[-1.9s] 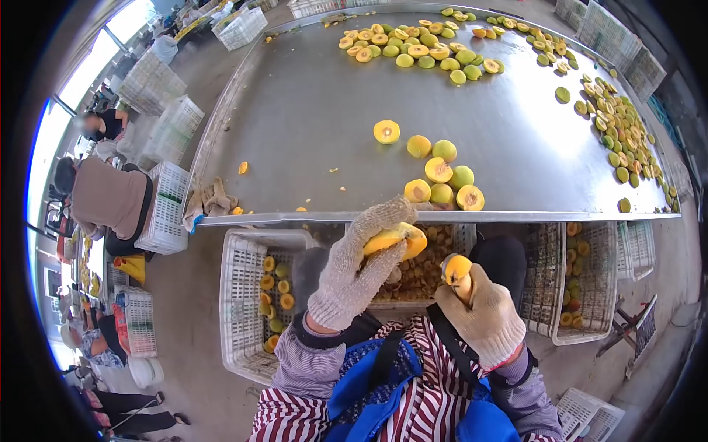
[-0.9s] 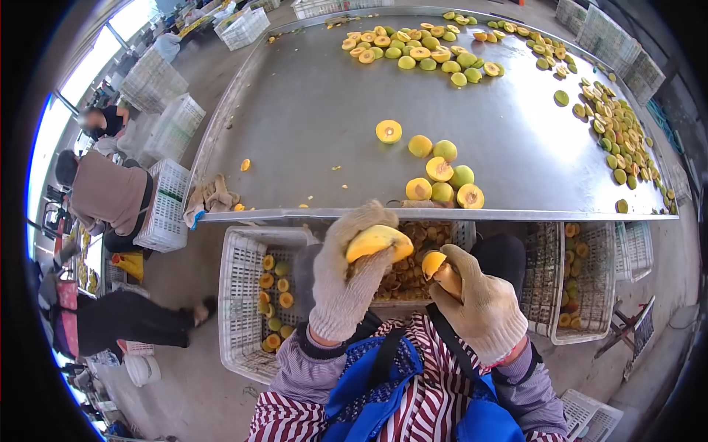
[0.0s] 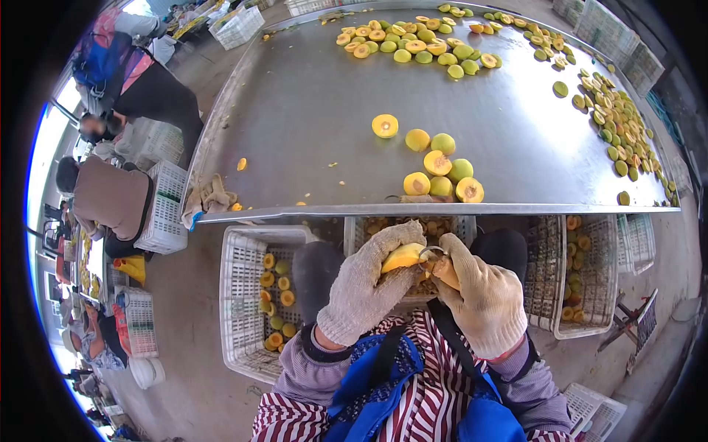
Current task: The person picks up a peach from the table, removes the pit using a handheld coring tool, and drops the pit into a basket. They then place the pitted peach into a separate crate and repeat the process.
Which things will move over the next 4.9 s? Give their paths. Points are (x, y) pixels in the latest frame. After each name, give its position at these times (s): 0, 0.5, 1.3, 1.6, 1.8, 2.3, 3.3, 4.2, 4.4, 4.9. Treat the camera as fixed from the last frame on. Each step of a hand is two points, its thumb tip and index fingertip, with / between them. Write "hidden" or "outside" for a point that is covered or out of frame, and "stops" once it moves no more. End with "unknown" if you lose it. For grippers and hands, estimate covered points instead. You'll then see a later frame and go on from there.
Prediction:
pitting knife with light wooden handle: (441, 269) (459, 254) (463, 245) (469, 236) (467, 234) (448, 250) (485, 250) (442, 272) (446, 282) (446, 334)
yellow peach half: (404, 257) (374, 273) hidden hidden hidden hidden hidden hidden hidden hidden
yellow peach half: (437, 164) (437, 164) (440, 155) (438, 142) (428, 154) (436, 210) (466, 222) (445, 229) (462, 233) (469, 248)
left hand: (410, 271)/(412, 229) (378, 281)/(375, 241) (440, 156)/(422, 145) (441, 155)/(425, 139) (434, 163)/(435, 154) (403, 204)/(435, 185) (452, 231)/(441, 187) (421, 248)/(435, 209) (437, 239)/(451, 211) (466, 234)/(490, 227)
right hand: (438, 279)/(451, 238) (457, 261)/(465, 236) (451, 257)/(460, 243) (447, 241)/(452, 229) (447, 245)/(450, 244) (428, 266)/(449, 258) (461, 262)/(469, 260) (429, 286)/(446, 279) (419, 298)/(436, 288) (441, 363)/(428, 363)

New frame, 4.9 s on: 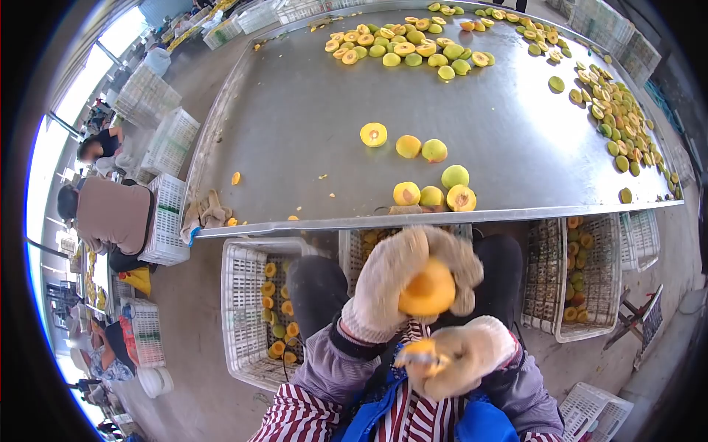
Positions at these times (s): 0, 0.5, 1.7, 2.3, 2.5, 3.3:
pitting knife with light wooden handle: (421, 358) (443, 284) (429, 281) (488, 253) (478, 250) (442, 280)
yellow peach half: (426, 288) (388, 250) hidden hidden hidden hidden
yellow peach half: (461, 199) (461, 199) (461, 199) (473, 180) (449, 203) (438, 239)
left hand: (432, 267)/(466, 251) (387, 252)/(388, 220) (315, 251)/(299, 219) (476, 178)/(465, 171) (454, 198)/(450, 180) (414, 235)/(433, 213)
right hand: (414, 387)/(404, 385) (432, 297)/(439, 278) (423, 292)/(428, 270) (474, 263)/(480, 253) (462, 264)/(471, 254) (416, 294)/(422, 284)

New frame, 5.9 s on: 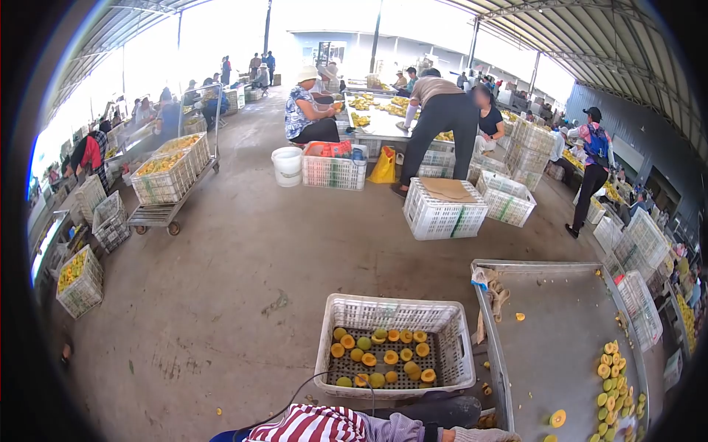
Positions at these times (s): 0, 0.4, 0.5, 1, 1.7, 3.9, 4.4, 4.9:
yellow peach half: hidden hidden (510, 436) (524, 433) hidden (530, 434) (541, 427) hidden

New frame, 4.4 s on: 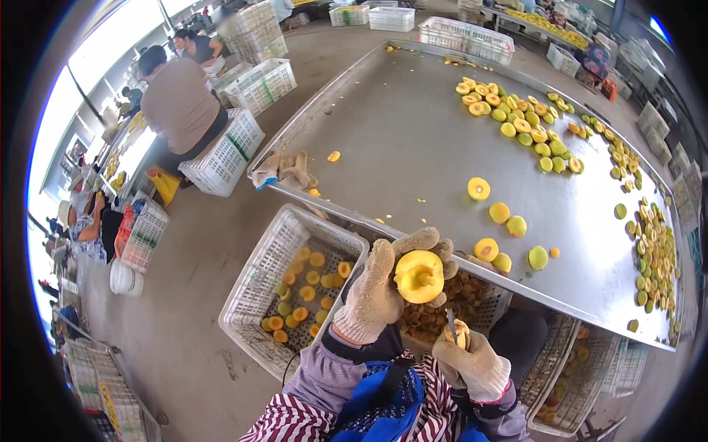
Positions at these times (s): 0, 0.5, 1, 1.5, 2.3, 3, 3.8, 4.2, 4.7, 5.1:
pitting knife with light wooden handle: (458, 331) (484, 316) (524, 309) (502, 305) (490, 315) (506, 338) hidden hidden (490, 335) (500, 323)
yellow-green peach half: (478, 189) (478, 189) (480, 204) (477, 253) (486, 293) hidden hidden hidden (489, 303) (495, 303)
left hand: (376, 242)/(432, 238) (444, 244)/(441, 218) (482, 209)/(481, 194) (486, 268)/(489, 244) (477, 266)/(495, 259) (518, 308)/(527, 287) (516, 336)/(513, 303) (518, 308)/(510, 297) (508, 311)/(504, 280) (512, 294)/(513, 283)
right hand: (436, 347)/(440, 354) (473, 327)/(473, 331) (513, 312)/(510, 312) (492, 311)/(492, 307) (470, 330)/(485, 322) (480, 339)/(477, 353) (479, 334)/(473, 351) (477, 333)/(469, 343) (473, 329)/(474, 324) (474, 328)/(474, 335)

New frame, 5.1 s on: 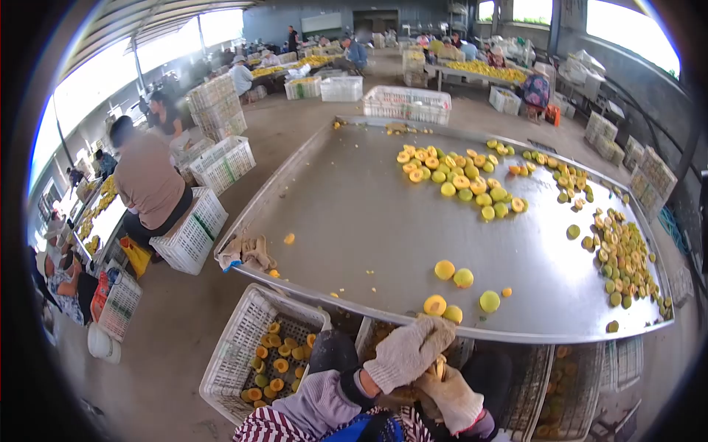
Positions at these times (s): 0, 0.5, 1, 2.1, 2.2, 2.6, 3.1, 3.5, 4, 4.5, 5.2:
pitting knife with light wooden handle: (439, 366) (434, 380) (442, 380) (443, 374) (448, 379) (449, 363) (477, 325) (478, 302) hidden hidden (482, 317)
coring spoon with wrapped brown handle: hidden (432, 316) (432, 316) (432, 316) (432, 316) (432, 316) (432, 316) (432, 316) (427, 312) (422, 306) (429, 357)
yellow-green peach half: (430, 350) (437, 348) (442, 353) (441, 345) (437, 344) (423, 340) (393, 306) (402, 316) (377, 341) (362, 354) (386, 344)
left hand: (445, 340)/(446, 331) (446, 350)/(450, 332) (454, 363)/(460, 341) (452, 348)/(459, 330) (457, 347)/(465, 330) (425, 321)/(434, 315) (397, 292)/(400, 287) (410, 297)/(412, 294) (381, 320)/(386, 317) (356, 330)/(377, 328) (372, 320)/(402, 322)
right hand: (415, 373)/(418, 379) (412, 381)/(410, 379) (421, 383)/(420, 392) (420, 378)/(422, 388) (425, 379)/(428, 389) (430, 365)/(432, 363) (469, 327)/(476, 325) (457, 315)/(465, 308) (431, 323)/(446, 312) (426, 333)/(433, 329) (421, 373)/(430, 352)

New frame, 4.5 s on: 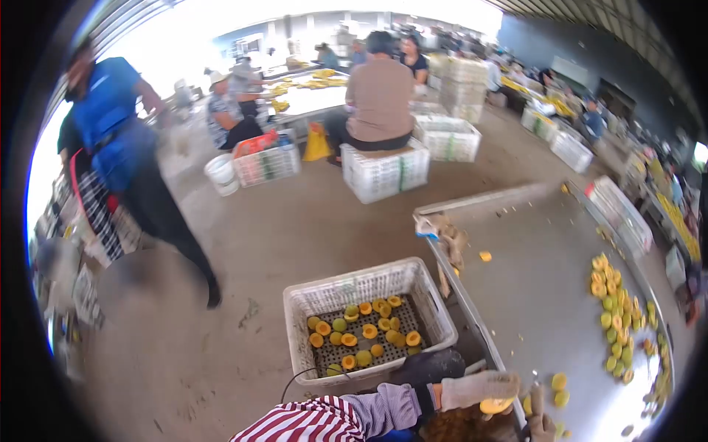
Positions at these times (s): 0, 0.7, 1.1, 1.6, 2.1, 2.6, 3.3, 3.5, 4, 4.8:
coring spoon with wrapped brown handle: (537, 398) (523, 440) outside outside outside outside outside outside outside outside
yellow-green peach half: (496, 404) (525, 413) (531, 424) (536, 434) outside outside outside outside hidden hidden
left hand: (516, 387)/(521, 394) (540, 390)/(541, 404) (545, 404)/(546, 410) (545, 419)/(549, 416) outside outside outside (562, 425)/(551, 440) (516, 387)/(525, 373) (536, 419)/(552, 414)
right hand: (521, 419)/(524, 419) outside/(527, 438) outside outside outside outside outside outside outside outside

